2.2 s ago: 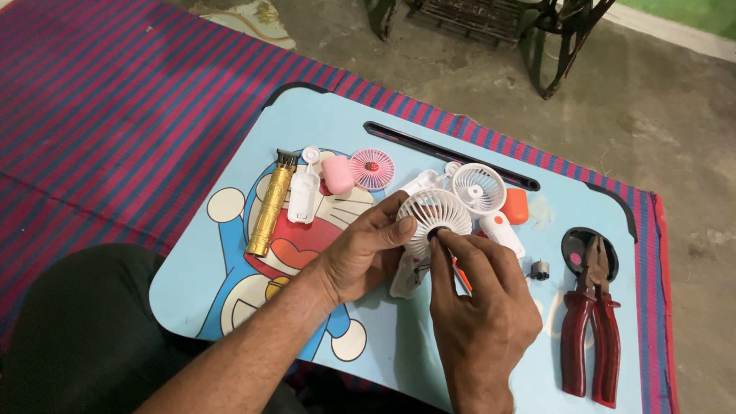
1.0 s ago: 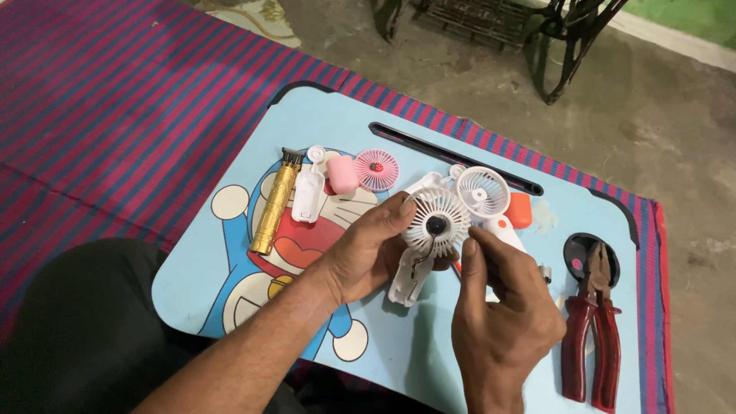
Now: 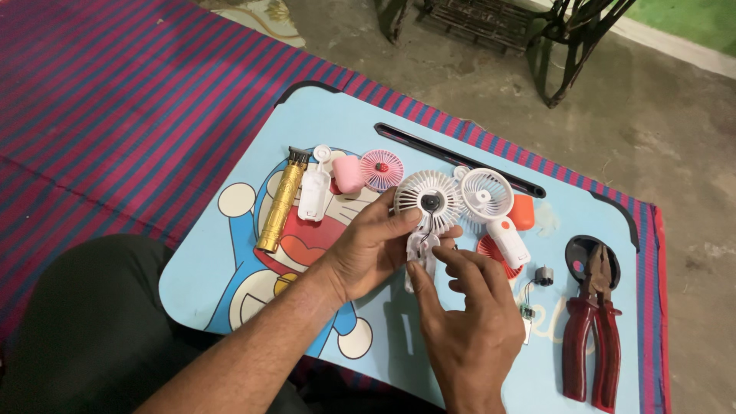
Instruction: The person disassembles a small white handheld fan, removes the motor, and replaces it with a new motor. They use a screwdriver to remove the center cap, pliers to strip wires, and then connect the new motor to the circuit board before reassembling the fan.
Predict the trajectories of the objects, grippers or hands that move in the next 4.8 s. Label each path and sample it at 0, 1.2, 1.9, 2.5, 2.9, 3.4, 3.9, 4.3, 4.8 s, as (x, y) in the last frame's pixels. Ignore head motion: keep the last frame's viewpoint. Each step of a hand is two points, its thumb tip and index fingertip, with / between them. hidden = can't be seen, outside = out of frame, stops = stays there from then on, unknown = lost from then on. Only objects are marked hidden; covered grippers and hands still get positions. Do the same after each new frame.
right hand: (414, 271)/(441, 248) (419, 264)/(439, 247) (432, 258)/(446, 250) (440, 260)/(453, 258) (434, 259)/(452, 254) (425, 261)/(444, 250) (438, 257)/(454, 248) stops

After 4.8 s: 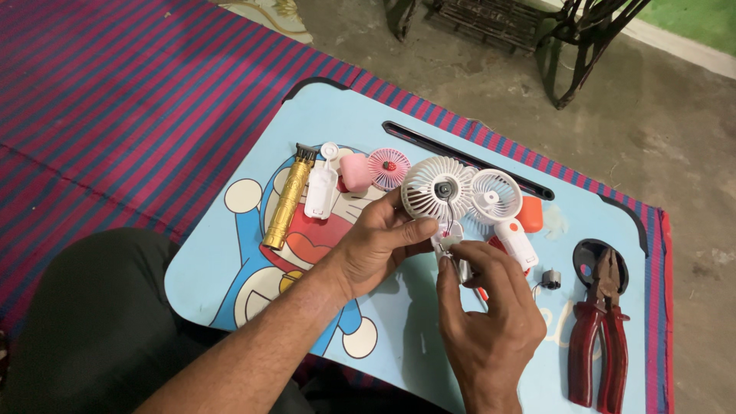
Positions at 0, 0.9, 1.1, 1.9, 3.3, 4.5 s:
right hand: (445, 262)/(460, 247) (460, 258)/(476, 243) (462, 257)/(478, 244) (449, 256)/(467, 245) (442, 260)/(464, 247) (436, 260)/(459, 246)

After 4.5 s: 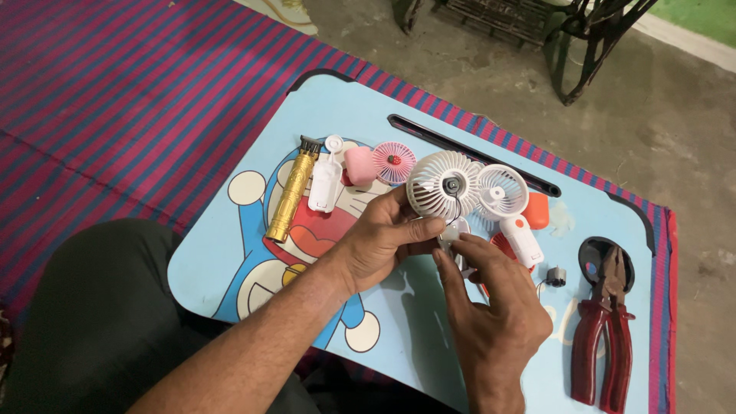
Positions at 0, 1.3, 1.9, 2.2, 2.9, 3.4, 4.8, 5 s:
left hand: (437, 220)/(446, 199) (437, 234)/(448, 200) (438, 236)/(447, 201) (438, 236)/(448, 200) (435, 231)/(444, 193) (435, 227)/(443, 195) (433, 228)/(444, 191) (427, 230)/(443, 191)
right hand: (440, 256)/(463, 243) (441, 257)/(456, 243) (443, 258)/(455, 241) (442, 258)/(455, 241) (439, 261)/(472, 235) (446, 259)/(462, 237) (437, 262)/(477, 230) (437, 267)/(482, 232)

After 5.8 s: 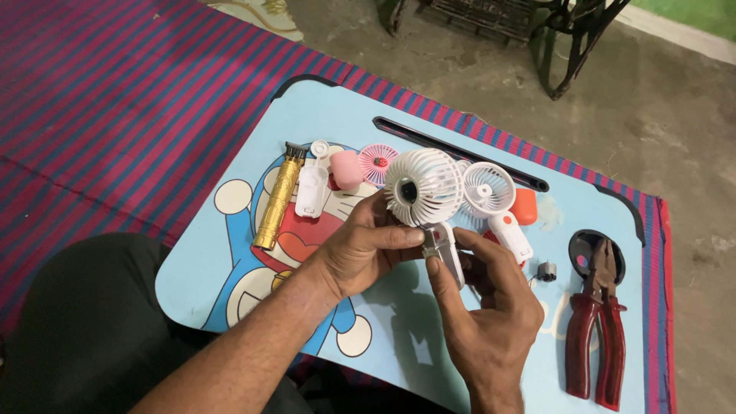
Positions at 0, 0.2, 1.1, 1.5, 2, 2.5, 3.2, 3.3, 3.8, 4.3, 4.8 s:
left hand: (417, 235)/(431, 196) (418, 234)/(431, 198) (416, 235)/(428, 207) (415, 237)/(428, 206) (418, 239)/(432, 206) (419, 240)/(432, 199) (424, 250)/(434, 206) (425, 251)/(435, 206) (427, 250)/(442, 206) (424, 254)/(440, 210) (424, 252)/(432, 210)
right hand: (433, 263)/(459, 231) (433, 263)/(458, 233) (431, 267)/(453, 234) (432, 267)/(455, 234) (440, 262)/(462, 238) (436, 265)/(462, 239) (433, 263)/(470, 234) (434, 264)/(470, 235) (432, 267)/(471, 232) (431, 266)/(476, 232) (432, 268)/(480, 232)

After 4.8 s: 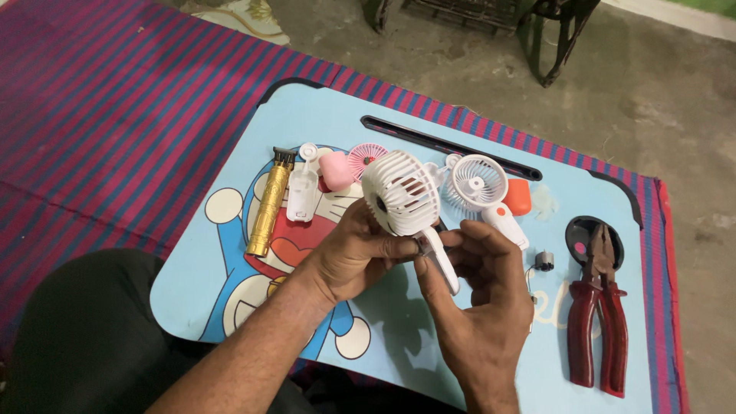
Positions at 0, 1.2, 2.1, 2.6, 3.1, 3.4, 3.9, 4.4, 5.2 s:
white handheld fan with open handle: (408, 208) (425, 202) (416, 206) (417, 212) (420, 213) stops
small green circuit board with battery: hidden (436, 232) (433, 236) (438, 237) (443, 241) (449, 238) stops
left hand: (414, 249)/(420, 206) (406, 214)/(417, 192) (403, 213)/(421, 194) (407, 211)/(427, 197) (411, 216)/(429, 200) (411, 235)/(432, 197) (410, 240)/(432, 195) (412, 239)/(431, 198) (411, 239)/(427, 202)
right hand: (423, 265)/(469, 226) (436, 254)/(458, 227) (435, 251)/(454, 232) (442, 252)/(448, 238) (453, 253)/(457, 239) (461, 251)/(461, 238) stops

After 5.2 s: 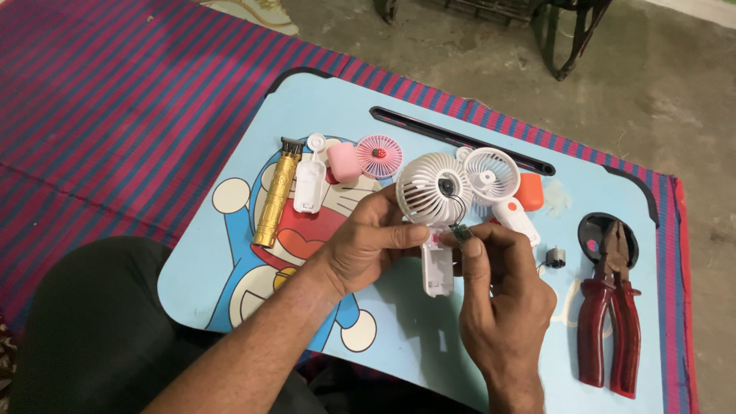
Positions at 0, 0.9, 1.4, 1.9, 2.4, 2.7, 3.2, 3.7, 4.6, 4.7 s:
small green circuit board with battery: (462, 233) (467, 235) (465, 235) (472, 238) stops
right hand: (472, 242)/(478, 233) (482, 243)/(471, 231) (477, 244)/(477, 223) (473, 252)/(474, 232) (473, 252)/(474, 234) (476, 252)/(476, 233) (477, 252)/(478, 234) (479, 252)/(480, 233) (486, 251)/(478, 232) (487, 252)/(478, 230)

